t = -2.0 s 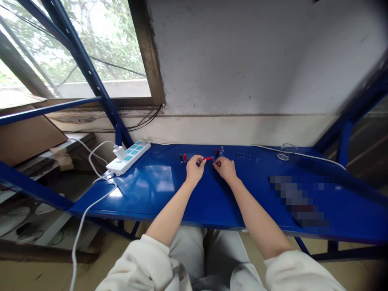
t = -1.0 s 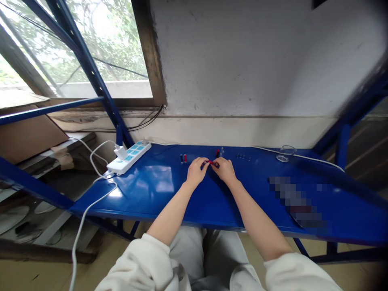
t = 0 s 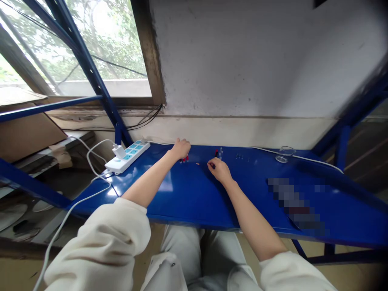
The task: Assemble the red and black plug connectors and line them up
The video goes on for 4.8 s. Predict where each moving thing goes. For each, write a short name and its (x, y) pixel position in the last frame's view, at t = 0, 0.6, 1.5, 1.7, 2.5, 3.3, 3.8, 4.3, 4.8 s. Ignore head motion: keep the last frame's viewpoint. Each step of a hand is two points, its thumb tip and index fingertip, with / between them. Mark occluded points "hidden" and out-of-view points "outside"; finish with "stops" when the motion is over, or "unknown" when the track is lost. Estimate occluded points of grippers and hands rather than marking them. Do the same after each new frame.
black plug connector: (215, 155) (215, 155) (215, 155) (215, 155) hidden (202, 161) (201, 162) (206, 162) (208, 163)
clear plastic connector cap: (220, 155) (220, 155) (220, 155) (220, 155) (220, 155) (220, 158) (210, 162) (212, 164) hidden
left hand: (186, 153)/(187, 154) (186, 153)/(188, 155) (209, 154)/(213, 152) (212, 161)/(214, 154) (214, 157)/(216, 155) (203, 162)/(201, 162) (203, 161)/(202, 161) (206, 164)/(208, 156) (206, 164)/(207, 161)
right hand: (210, 164)/(208, 164) (210, 164)/(208, 165) (223, 165)/(222, 166) (222, 164)/(223, 163) (221, 162)/(222, 160) (220, 159)/(221, 159) (212, 168)/(213, 168) stops

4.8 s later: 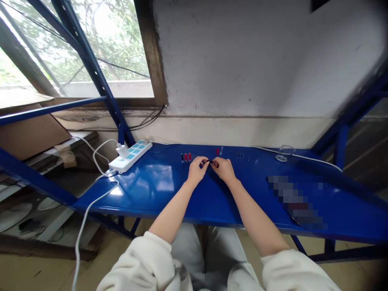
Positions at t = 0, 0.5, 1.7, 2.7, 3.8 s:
black plug connector: (209, 162) (210, 162) (194, 157) stops
left hand: (208, 162)/(209, 160) (208, 164)/(209, 161) (188, 154)/(191, 156) (209, 161)/(210, 158) (214, 153)/(217, 153)
right hand: (214, 164)/(213, 165) (212, 165)/(212, 165) (195, 161)/(194, 160) (216, 159)/(216, 159) (217, 160)/(219, 156)

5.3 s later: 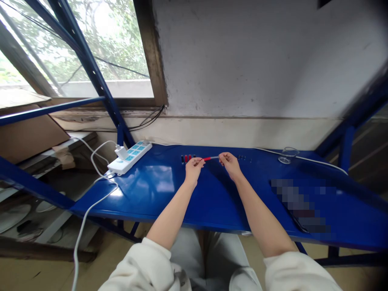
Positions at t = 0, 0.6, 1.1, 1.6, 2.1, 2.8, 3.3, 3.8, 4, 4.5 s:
left hand: (205, 161)/(203, 160) (203, 158)/(203, 154) (192, 157)/(194, 156) (198, 160)/(200, 161) (206, 166)/(207, 170) (206, 167)/(208, 170) (204, 165)/(205, 164) (203, 164)/(199, 149) (201, 159)/(202, 155) (206, 161)/(207, 159)
right hand: (219, 155)/(219, 157) (206, 165)/(207, 165) (200, 162)/(200, 162) (203, 163)/(204, 161) (216, 164)/(215, 167) (215, 164)/(215, 168) (216, 164)/(215, 168) (215, 164)/(215, 168) (215, 164)/(214, 168) (218, 158)/(214, 168)

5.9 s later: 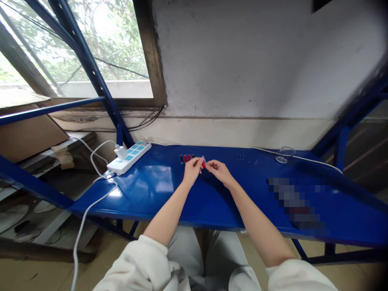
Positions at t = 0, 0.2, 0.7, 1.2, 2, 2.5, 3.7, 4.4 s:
black plug connector: (193, 157) (193, 157) (193, 157) (193, 157) (193, 157) (193, 157) (206, 161) (208, 162)
red plug connector: (204, 164) (204, 165) (206, 165) (218, 158) (217, 152) stops
clear plastic connector cap: (203, 158) (205, 160) (214, 157) (222, 155) (221, 152) stops
left hand: (202, 159)/(204, 162) (204, 160)/(205, 163) (205, 160)/(208, 162) (207, 165)/(208, 169) (207, 166)/(208, 171) (207, 165)/(207, 171) (203, 161)/(204, 159) (204, 161)/(205, 164)
right hand: (207, 166)/(207, 166) (206, 167)/(206, 168) (205, 169)/(207, 171) (216, 160)/(218, 163) (216, 155)/(218, 156) (218, 156)/(218, 156) (214, 159)/(212, 169) (214, 159)/(214, 169)

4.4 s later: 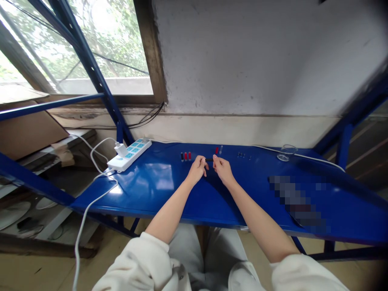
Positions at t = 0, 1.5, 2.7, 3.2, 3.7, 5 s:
red plug connector: (190, 156) (190, 156) (190, 156) (190, 156) (190, 156) (207, 159)
black plug connector: (209, 160) (207, 164) (220, 152) (217, 152) stops
clear plastic connector cap: hidden (209, 159) hidden (221, 151) stops
left hand: (205, 159)/(206, 161) (207, 159)/(207, 162) (207, 168)/(208, 166) (207, 167)/(209, 167) (207, 167)/(208, 165) (204, 159)/(206, 157)
right hand: (215, 156)/(215, 167) (206, 168)/(207, 167) (218, 155)/(219, 156) (217, 155)/(218, 157) (218, 155)/(221, 157) (213, 156)/(212, 166)

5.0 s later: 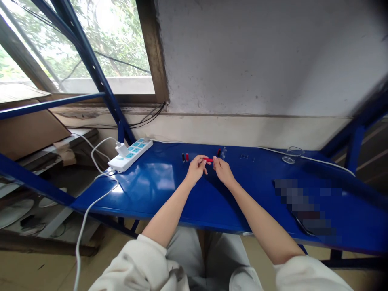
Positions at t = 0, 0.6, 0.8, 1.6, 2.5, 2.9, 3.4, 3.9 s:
red plug connector: (209, 161) (206, 159) (206, 159) (201, 158) (206, 164) (210, 164) (218, 155) (219, 157)
clear plastic connector cap: hidden (211, 161) (211, 160) (209, 160) (224, 157) stops
left hand: (206, 160)/(208, 159) (202, 156)/(203, 160) (203, 156)/(203, 158) (202, 156)/(202, 156) (210, 165)/(209, 166) (211, 165)/(211, 166) (219, 158)/(218, 158) (219, 160)/(217, 160)
right hand: (215, 157)/(214, 167) (211, 162)/(211, 162) (211, 163)/(211, 161) (214, 166)/(212, 164) (225, 161)/(225, 162) (224, 161)/(224, 162) (224, 165)/(228, 166) (224, 165)/(226, 167)

